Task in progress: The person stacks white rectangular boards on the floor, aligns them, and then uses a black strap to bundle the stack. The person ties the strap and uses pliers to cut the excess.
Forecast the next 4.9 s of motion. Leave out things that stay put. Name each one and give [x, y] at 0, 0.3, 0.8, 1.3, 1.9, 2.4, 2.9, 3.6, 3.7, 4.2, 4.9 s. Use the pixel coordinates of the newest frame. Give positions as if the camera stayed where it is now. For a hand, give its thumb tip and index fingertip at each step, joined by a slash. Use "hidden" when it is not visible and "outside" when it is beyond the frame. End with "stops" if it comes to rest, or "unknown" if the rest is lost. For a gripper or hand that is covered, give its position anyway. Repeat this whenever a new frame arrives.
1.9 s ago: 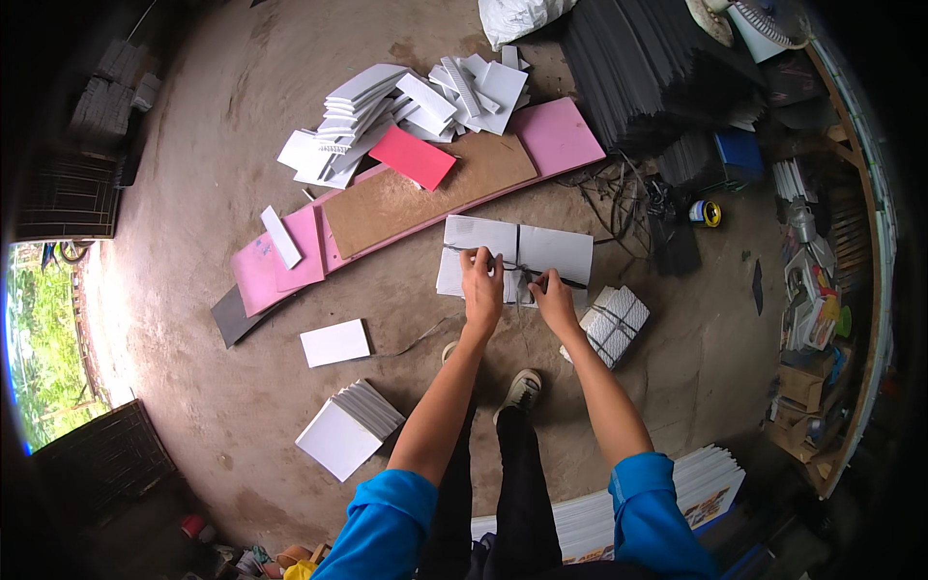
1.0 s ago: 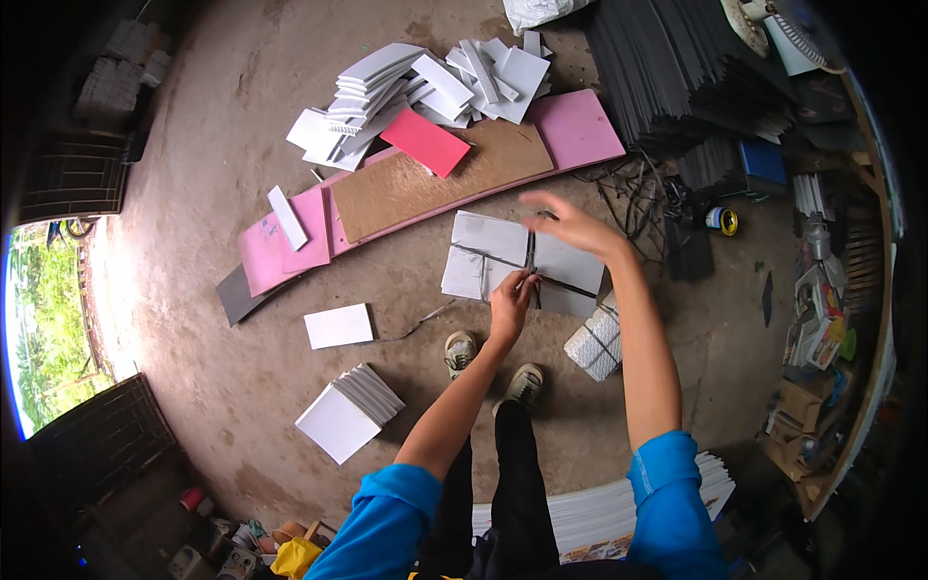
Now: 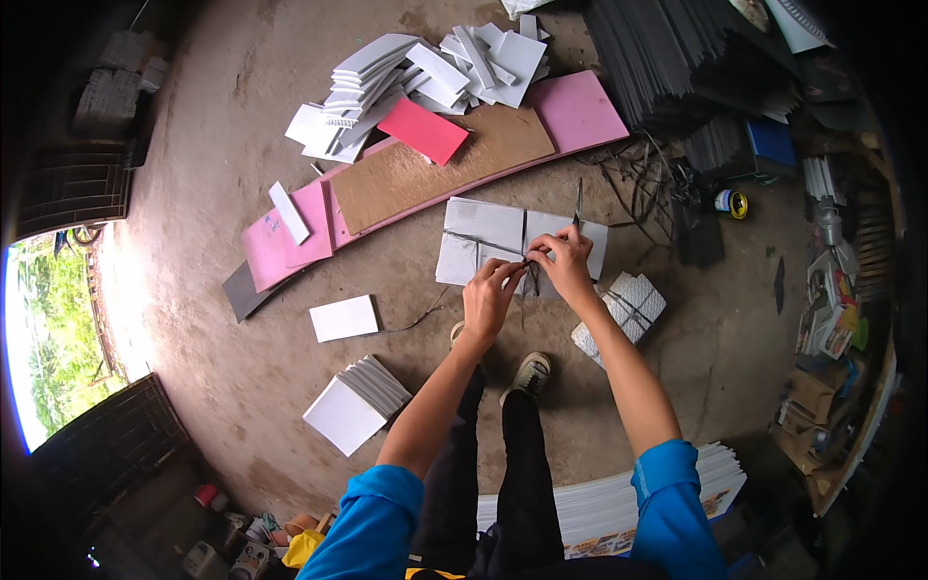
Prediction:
black tying strap: [525, 260] [522, 257] [526, 248] [526, 248] [515, 243] [524, 248] [517, 245] [498, 260] [486, 259] stops
left hand: [520, 272]/[517, 265] [517, 268]/[513, 261] [516, 255]/[518, 258] [521, 230]/[506, 233] [516, 203]/[511, 205] [514, 222]/[499, 226] [382, 304]/[388, 313] [352, 257]/[347, 238] [348, 239]/[343, 220] [392, 190]/[395, 189] [432, 169]/[427, 150]
right hand: [529, 256]/[534, 250] [526, 254]/[530, 248] [532, 278]/[540, 267] [551, 244]/[539, 262] [536, 304]/[530, 318] [537, 300]/[537, 311] [523, 288]/[512, 302] [441, 226]/[460, 238] [445, 204]/[455, 216] [480, 156]/[482, 159] [465, 154]/[467, 146]

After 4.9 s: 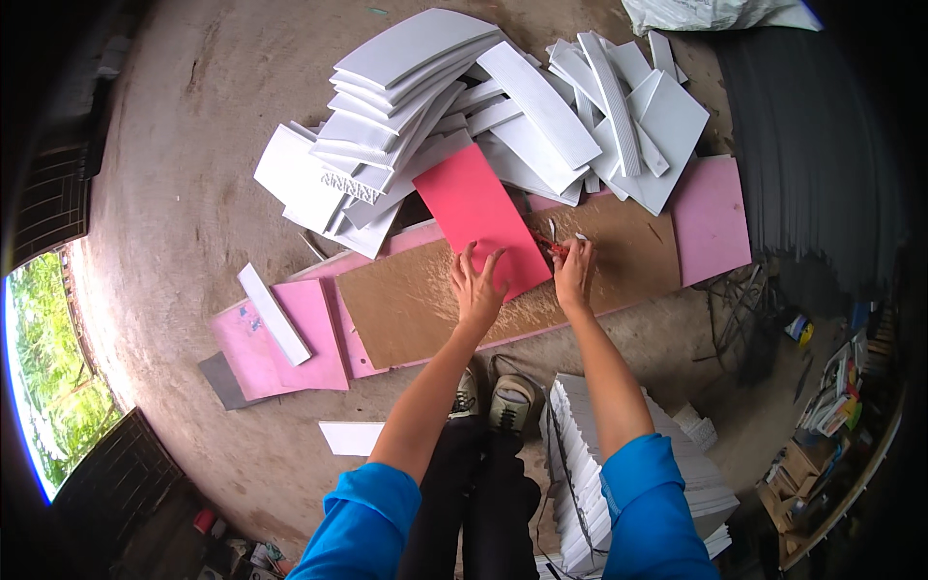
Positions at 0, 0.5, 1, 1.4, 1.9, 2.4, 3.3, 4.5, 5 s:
black tying strap: [568, 486] [568, 486] [568, 486] [568, 486] [568, 486] [568, 486] [648, 501] [649, 551] [649, 551]
black strap offcut: hidden hidden hidden hidden hidden hidden hidden [580, 557] outside
red utility knife: [557, 249] [558, 240] [667, 454] [688, 568] [674, 522] [663, 506] [658, 520] [634, 524] outside
left hand: [506, 281]/[502, 250] [503, 291]/[491, 249] [463, 498]/[428, 458] outside [561, 579]/[562, 571] [650, 524]/[628, 520] [624, 530]/[630, 530] outside/[573, 572] outside
right hand: [555, 256]/[560, 245] [570, 272]/[588, 252] [640, 492]/[651, 468] [664, 579]/[666, 569] [664, 533]/[665, 526] [654, 519]/[652, 514] [647, 533]/[648, 528] [627, 537]/[636, 524] outside

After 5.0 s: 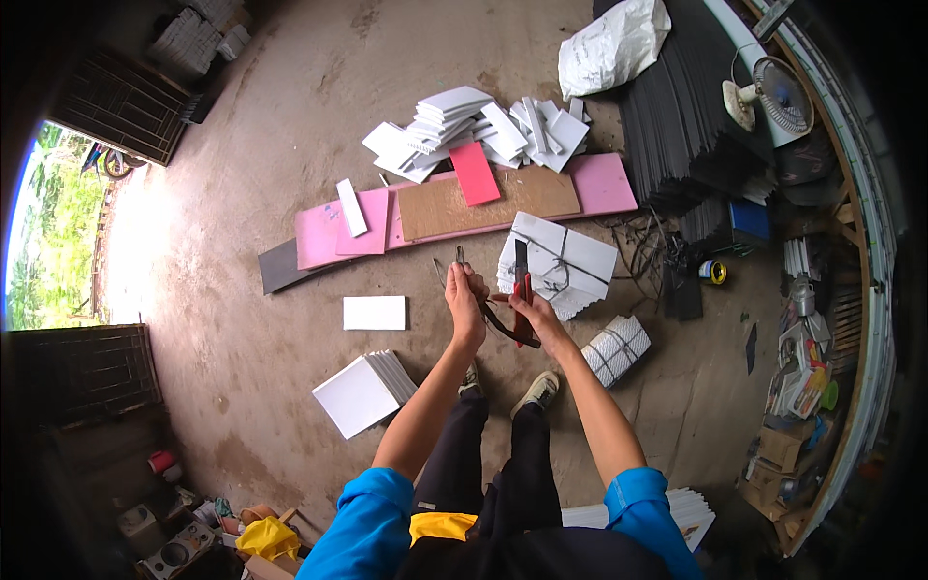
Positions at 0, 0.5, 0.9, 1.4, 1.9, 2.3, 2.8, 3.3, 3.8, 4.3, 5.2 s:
black strap offcut: [493, 319] [448, 240] [534, 155] [724, 188] [717, 200] [675, 143] [607, 153] [585, 158] [567, 162] [567, 162] hidden
red utility knife: [522, 287] [478, 225] [612, 160] [795, 187] [761, 198] [730, 129] [661, 192] [611, 176] [558, 193] [567, 171] [571, 191]
left hand: [456, 263]/[470, 272] [375, 191]/[394, 200] [467, 120]/[481, 128] [708, 184]/[698, 180] [698, 178]/[692, 177] [655, 124]/[650, 125] [585, 158]/[582, 162] [565, 192]/[558, 192] [564, 198]/[555, 199] [563, 183]/[556, 182] [540, 267]/[528, 260]
right hand: [512, 299]/[507, 302] [466, 263]/[475, 248] [582, 166]/[594, 162] [775, 211]/[789, 208] [752, 220]/[760, 215] [724, 156]/[731, 151] [656, 206]/[662, 202] [613, 186]/[615, 182] [569, 203]/[567, 197] [578, 189]/[575, 185] [561, 272]/[566, 261]

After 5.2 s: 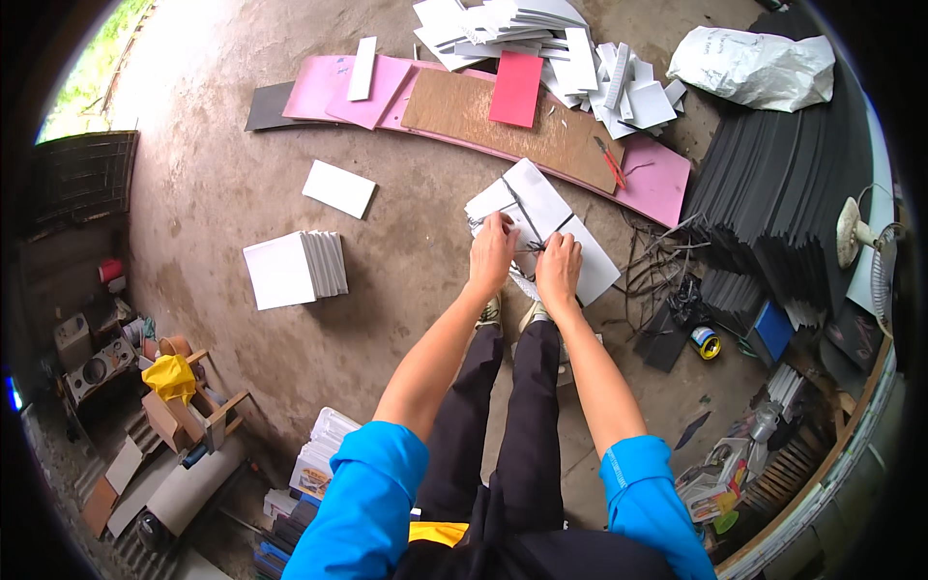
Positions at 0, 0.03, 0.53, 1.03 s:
left hand: [516, 230]/[505, 215] [514, 226]/[501, 208] [516, 220]/[507, 212] [496, 255]/[483, 234]
right hand: [539, 249]/[552, 240] [541, 248]/[553, 239] [549, 233]/[557, 230] [539, 231]/[546, 238]

